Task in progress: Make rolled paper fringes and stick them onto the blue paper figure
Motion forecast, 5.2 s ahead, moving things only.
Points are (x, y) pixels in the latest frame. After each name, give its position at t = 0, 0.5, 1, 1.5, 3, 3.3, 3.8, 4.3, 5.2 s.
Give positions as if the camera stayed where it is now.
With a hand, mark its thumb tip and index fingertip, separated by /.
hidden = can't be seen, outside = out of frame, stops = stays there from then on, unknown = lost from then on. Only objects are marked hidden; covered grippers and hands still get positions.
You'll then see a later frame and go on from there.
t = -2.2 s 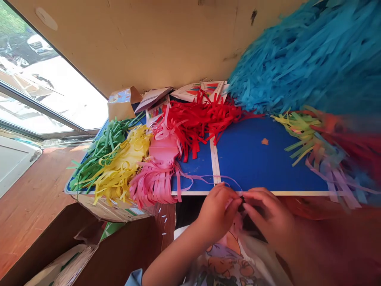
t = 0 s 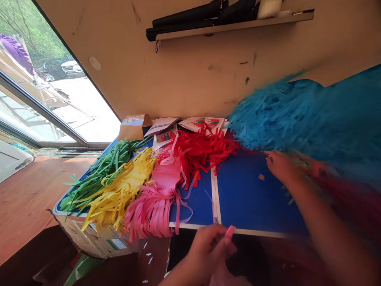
pink rolled paper tassel: (223, 262) (222, 209) (222, 208) (222, 210) (217, 214) (216, 216) (217, 213) (217, 212) (220, 209)
left hand: (232, 233)/(233, 237) (234, 172)/(231, 177) (226, 169)/(228, 174) (229, 171)/(232, 178) (233, 177)/(236, 184) stops
right hand: (269, 157)/(263, 154) (255, 153)/(255, 154) (230, 166)/(230, 165) (230, 167)/(231, 169) (232, 172)/(235, 177) (233, 174)/(234, 179) (232, 174)/(235, 179) (232, 174)/(235, 177) (236, 173)/(238, 175)

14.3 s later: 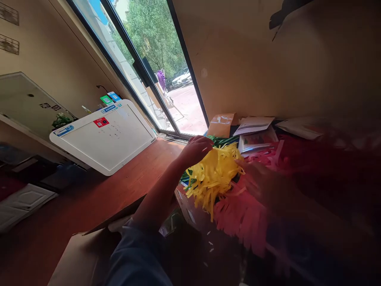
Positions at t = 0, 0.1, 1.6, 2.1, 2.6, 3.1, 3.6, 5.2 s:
yellow fringed paper sheet: (215, 165) (215, 167) (206, 163) (220, 159) (245, 152) outside hidden outside
left hand: (210, 148)/(212, 151) (211, 149)/(212, 152) (198, 138)/(201, 140) unknown

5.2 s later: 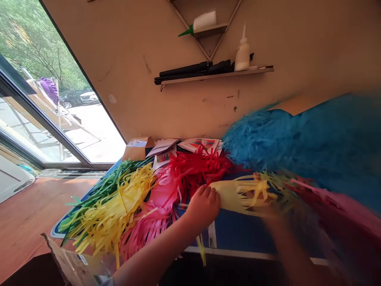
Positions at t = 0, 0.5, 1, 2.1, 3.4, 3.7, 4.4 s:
yellow fringed paper sheet: (229, 195) (234, 214) (231, 215) (231, 213) (230, 217) (228, 217) (223, 208)
left hand: (215, 198)/(216, 195) (234, 230)/(235, 220) (224, 232)/(226, 218) (243, 266)/(229, 218) (221, 238)/(224, 226) (221, 236)/(223, 227) (241, 251)/(228, 219)

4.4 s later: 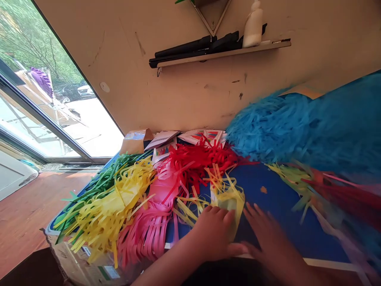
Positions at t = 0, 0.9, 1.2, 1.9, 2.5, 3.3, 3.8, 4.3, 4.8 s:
yellow fringed paper sheet: (229, 205) (236, 204) (230, 206) (235, 209) (239, 213) (236, 228) (238, 224) (238, 220) (240, 218)
left hand: (251, 254)/(235, 216) (234, 232)/(239, 217) (246, 244)/(248, 225) unknown
right hand: (242, 237)/(241, 211) (256, 211)/(272, 193) (284, 243)/(290, 215) (294, 238)/(313, 210) (273, 210)/(287, 197) (258, 260)/(245, 248) (257, 250)/(249, 249) (251, 212)/(255, 220) (249, 210)/(255, 219)

